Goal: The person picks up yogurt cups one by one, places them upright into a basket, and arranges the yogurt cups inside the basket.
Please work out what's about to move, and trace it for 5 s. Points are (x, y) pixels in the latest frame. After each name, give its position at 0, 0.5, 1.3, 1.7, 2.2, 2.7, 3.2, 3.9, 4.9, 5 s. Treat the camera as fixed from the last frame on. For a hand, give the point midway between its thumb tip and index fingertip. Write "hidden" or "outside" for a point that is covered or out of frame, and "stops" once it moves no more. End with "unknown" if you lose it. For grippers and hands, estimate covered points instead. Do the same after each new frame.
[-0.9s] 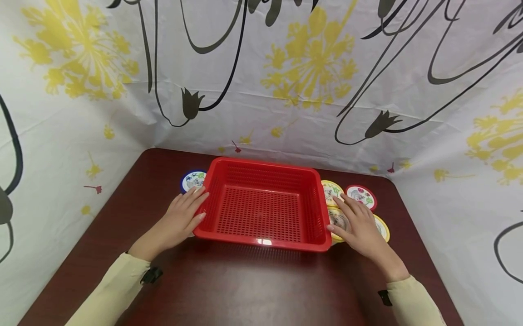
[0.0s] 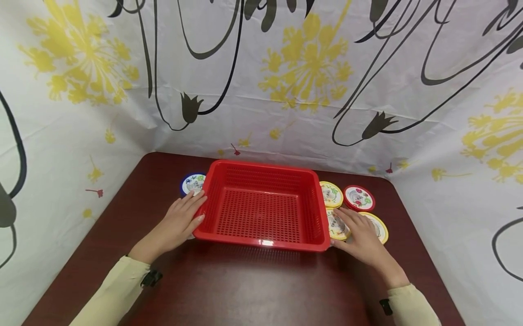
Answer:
yogurt cup with yellow lid: (336, 225) (337, 226) (338, 229) (339, 233) (343, 238) (347, 240) (350, 232) (350, 218) (331, 202) (328, 202)
right hand: (337, 227) (339, 226) (339, 229) (340, 234) (346, 236) (352, 238) (355, 230) (356, 216) (337, 201) (333, 201)

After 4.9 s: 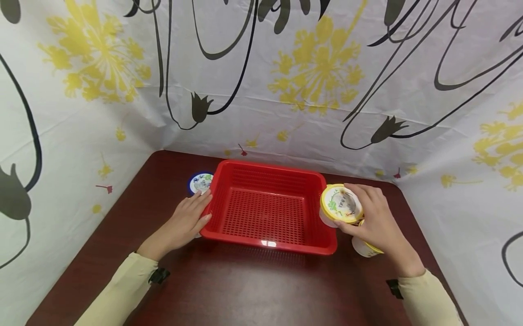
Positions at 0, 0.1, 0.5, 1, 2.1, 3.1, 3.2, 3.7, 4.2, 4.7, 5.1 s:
yogurt cup with yellow lid: (340, 206) (337, 205) (329, 203) (316, 201) (294, 199) (271, 201) (269, 202) (261, 203) (250, 208) (245, 209) (241, 210)
right hand: (346, 205) (342, 205) (333, 202) (320, 202) (299, 198) (276, 201) (275, 202) (267, 204) (255, 208) unknown

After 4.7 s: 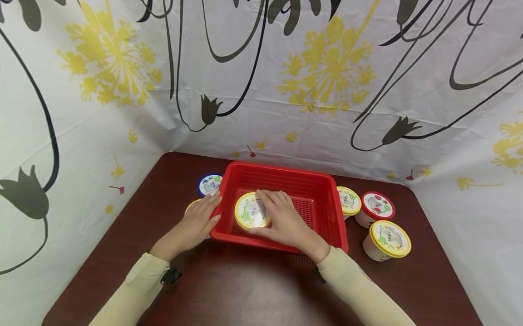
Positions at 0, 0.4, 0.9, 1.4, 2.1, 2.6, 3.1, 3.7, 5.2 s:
yogurt cup with yellow lid: (254, 211) (250, 212) (246, 214) (241, 216) stops

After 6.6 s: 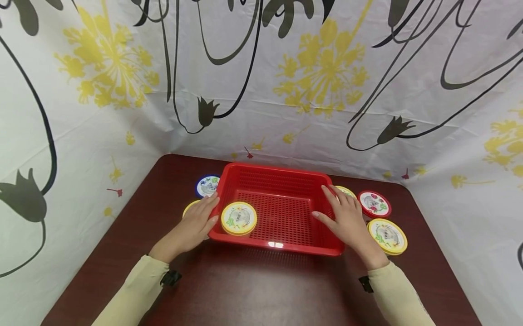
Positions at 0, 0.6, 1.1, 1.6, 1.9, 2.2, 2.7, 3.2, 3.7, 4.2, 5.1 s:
yogurt cup with yellow lid: (385, 238) (385, 238) (385, 238) (385, 238) (385, 238) (381, 238) (381, 238) (380, 237) (377, 230) (376, 223) (367, 205)
right hand: (323, 201) (339, 199) (359, 200) (374, 211) (380, 222) (383, 228) (382, 233) (381, 234) (379, 225) (379, 218) (372, 198)

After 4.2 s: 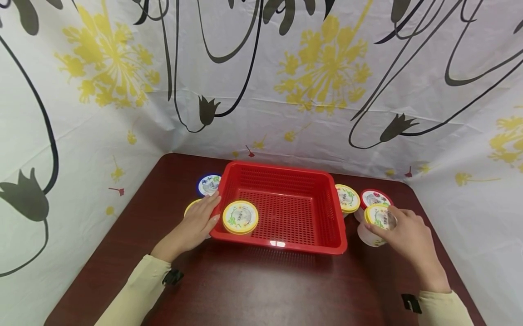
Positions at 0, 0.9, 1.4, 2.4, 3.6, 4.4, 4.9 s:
yogurt cup with yellow lid: (379, 223) (369, 204) (359, 198) (326, 191) (300, 198) (288, 206) (285, 208)
right hand: (382, 217) (375, 197) (364, 191) (331, 186) (301, 198) (289, 207) (285, 208)

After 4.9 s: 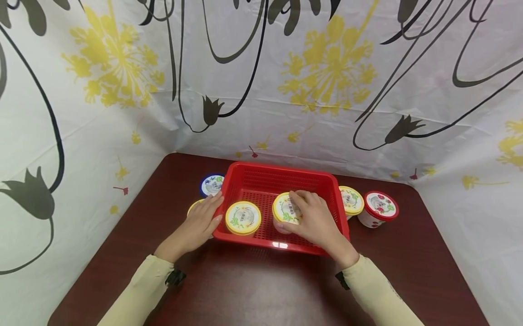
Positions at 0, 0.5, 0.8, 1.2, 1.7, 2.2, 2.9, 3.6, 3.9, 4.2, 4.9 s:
yogurt cup with yellow lid: (288, 210) (284, 213) (283, 214) (282, 217) (280, 219) stops
right hand: (288, 209) (284, 213) (282, 214) (280, 216) (278, 219) (277, 220) (275, 221) (275, 222) (276, 221) (279, 220) (314, 206)

